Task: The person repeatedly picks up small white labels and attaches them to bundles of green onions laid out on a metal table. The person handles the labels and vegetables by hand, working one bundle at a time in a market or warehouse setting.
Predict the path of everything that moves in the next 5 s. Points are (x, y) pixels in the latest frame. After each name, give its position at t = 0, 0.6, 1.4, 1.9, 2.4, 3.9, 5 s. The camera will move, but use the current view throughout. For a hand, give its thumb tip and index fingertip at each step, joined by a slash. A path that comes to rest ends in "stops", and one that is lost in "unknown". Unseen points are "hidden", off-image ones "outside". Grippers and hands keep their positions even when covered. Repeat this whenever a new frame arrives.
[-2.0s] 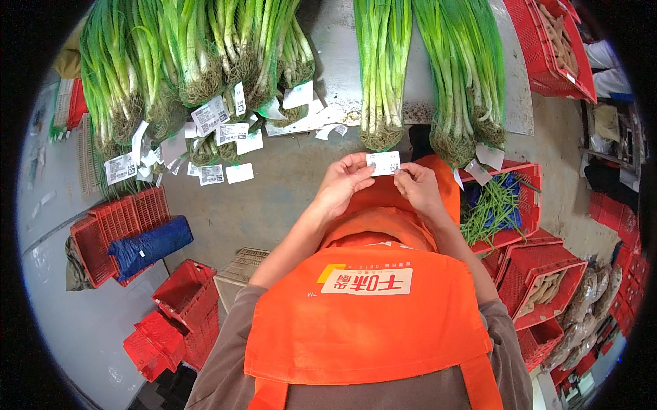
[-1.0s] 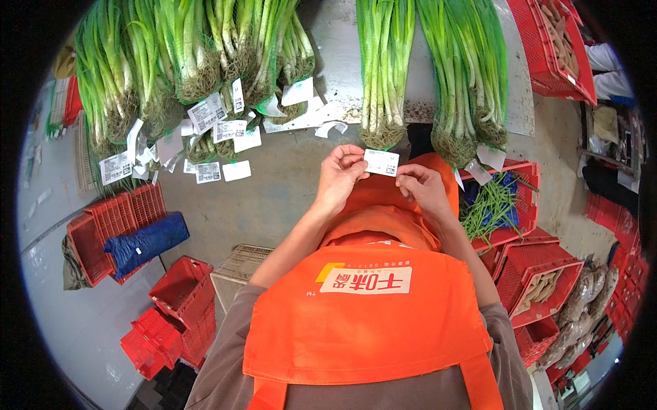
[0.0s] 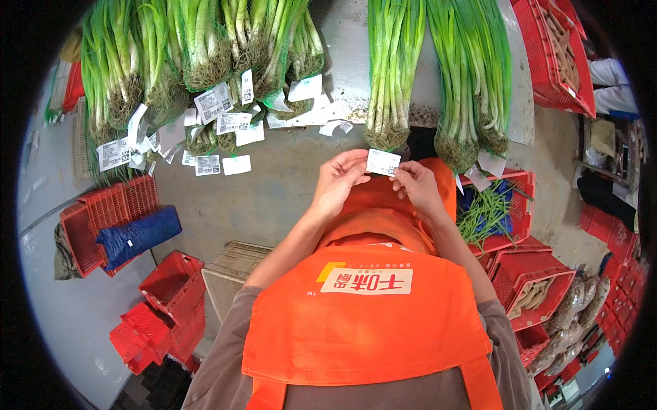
left hand: (365, 166)/(367, 154) (375, 165)/(377, 162) (376, 168)/(379, 163) (377, 168)/(379, 164) (375, 169)/(378, 163) (376, 169)/(377, 167) (379, 165)/(377, 167)
right hand: (395, 171)/(393, 171) (399, 159)/(403, 160) (385, 165)/(382, 166) (387, 167)/(382, 167) (389, 161)/(382, 164) (386, 164)/(382, 169) (384, 174)/(386, 171)

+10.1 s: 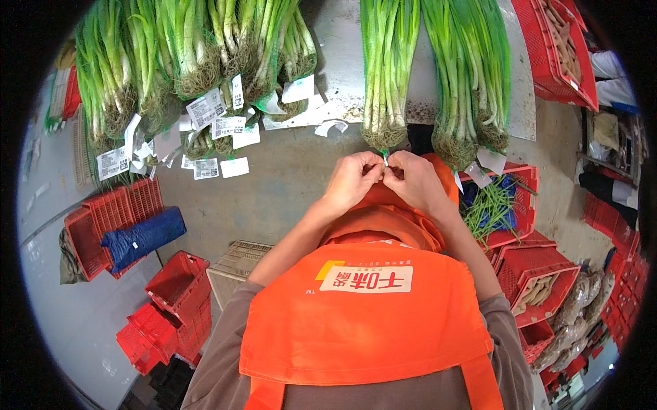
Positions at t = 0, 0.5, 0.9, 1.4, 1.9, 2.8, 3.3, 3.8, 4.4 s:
small white printed label: (386, 161) (387, 161) (383, 159) (382, 161) (382, 160) (381, 164) (372, 171) (374, 171) (380, 165)
left hand: (380, 168)/(381, 166) (377, 169)/(376, 166) (375, 165)/(377, 165) (371, 158)/(376, 160) (371, 159)/(371, 169) (364, 154)/(369, 154) (369, 156)/(377, 153) (387, 162)/(387, 161) (392, 157)/(391, 155)
right hand: (388, 172)/(396, 169) (394, 166)/(400, 165) (391, 169)/(393, 166) (392, 166)/(388, 167) (396, 169)/(391, 174) (390, 179)/(389, 189) (394, 172)/(389, 173) (387, 176)/(388, 183) (392, 175)/(396, 178)

